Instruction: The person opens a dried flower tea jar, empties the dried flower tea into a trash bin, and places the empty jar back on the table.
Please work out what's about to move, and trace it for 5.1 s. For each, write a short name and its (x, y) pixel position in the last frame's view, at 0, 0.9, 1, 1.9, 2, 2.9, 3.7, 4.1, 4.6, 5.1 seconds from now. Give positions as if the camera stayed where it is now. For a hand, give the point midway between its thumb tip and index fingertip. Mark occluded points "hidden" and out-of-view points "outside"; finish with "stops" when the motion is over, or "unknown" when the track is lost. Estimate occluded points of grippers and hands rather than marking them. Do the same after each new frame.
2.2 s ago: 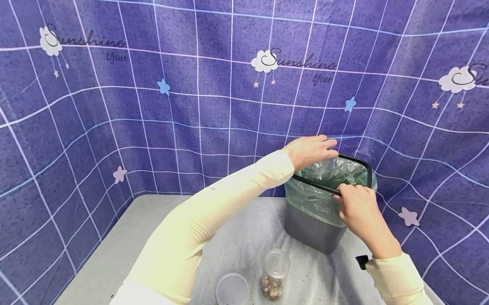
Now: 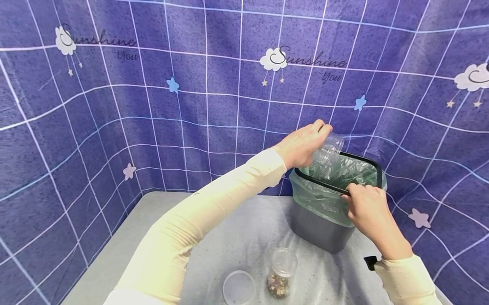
wide clear plastic jar: (326, 152) (315, 150) (312, 150) (283, 154) (279, 156) (237, 188) (217, 227) (214, 243) (210, 261) (207, 274)
left hand: (314, 144) (306, 149) (304, 150) (280, 155) (276, 157) (232, 191) (215, 229) (211, 245) (206, 264) (202, 280)

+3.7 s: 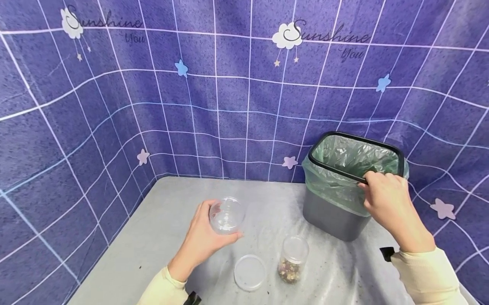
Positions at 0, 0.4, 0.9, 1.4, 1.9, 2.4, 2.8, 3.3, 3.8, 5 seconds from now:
wide clear plastic jar: (226, 216) (223, 232) (220, 248) (218, 260) (218, 261) (218, 261) (218, 261) (214, 264) stops
left hand: (225, 217) (222, 232) (217, 250) (213, 265) (213, 266) (213, 265) (214, 265) (218, 246) (255, 245) (287, 256)
right hand: (359, 185) (359, 186) (359, 186) (359, 185) (360, 186) (360, 187) (355, 182) (354, 179) (356, 176) (349, 194)

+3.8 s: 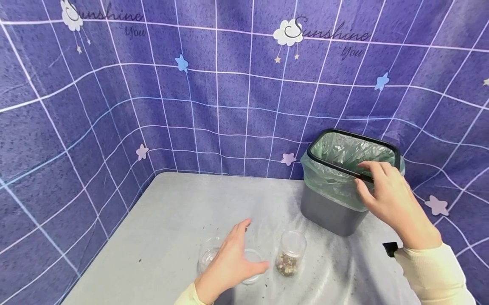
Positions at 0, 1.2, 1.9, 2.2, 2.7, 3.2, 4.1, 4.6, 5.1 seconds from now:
narrow clear jar of dried flower tea: (290, 256) (291, 253) (291, 253) (292, 253) (293, 251) (287, 234) (275, 205) (266, 194) (261, 194)
small clear screw lid: (293, 242) (293, 243) (294, 243) (294, 243) (297, 243) (295, 225) (287, 197) (281, 187) (279, 188)
left hand: (254, 240) (285, 251) (290, 260) (289, 262) (289, 262) (281, 248) (267, 216) (256, 204) (250, 202)
right hand: (354, 173) (347, 190) (333, 200) (326, 204) (319, 204) (316, 199) (299, 182) (285, 177) (278, 181)

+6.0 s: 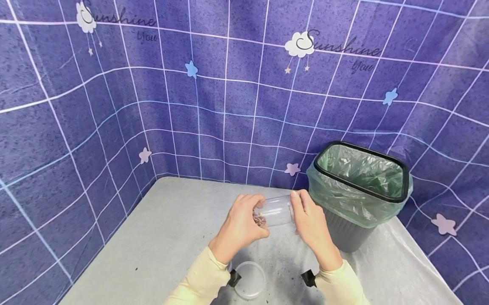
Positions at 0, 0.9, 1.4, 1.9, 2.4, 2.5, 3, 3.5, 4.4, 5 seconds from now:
right hand: (287, 197) (287, 201) (285, 201) (283, 202) (282, 202) (281, 203) (280, 203) (279, 203) (272, 206) (273, 207)

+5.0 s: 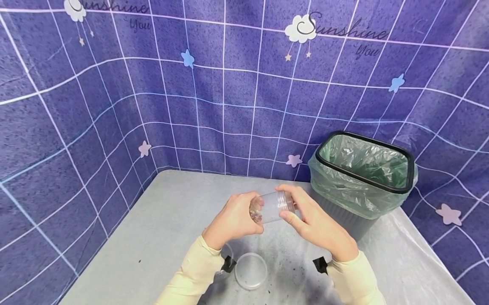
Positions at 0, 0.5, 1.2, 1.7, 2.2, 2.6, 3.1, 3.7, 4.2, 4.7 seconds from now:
right hand: (273, 201) (274, 205) (275, 208) (276, 207) (275, 201) (277, 196) (277, 198) (280, 203) stops

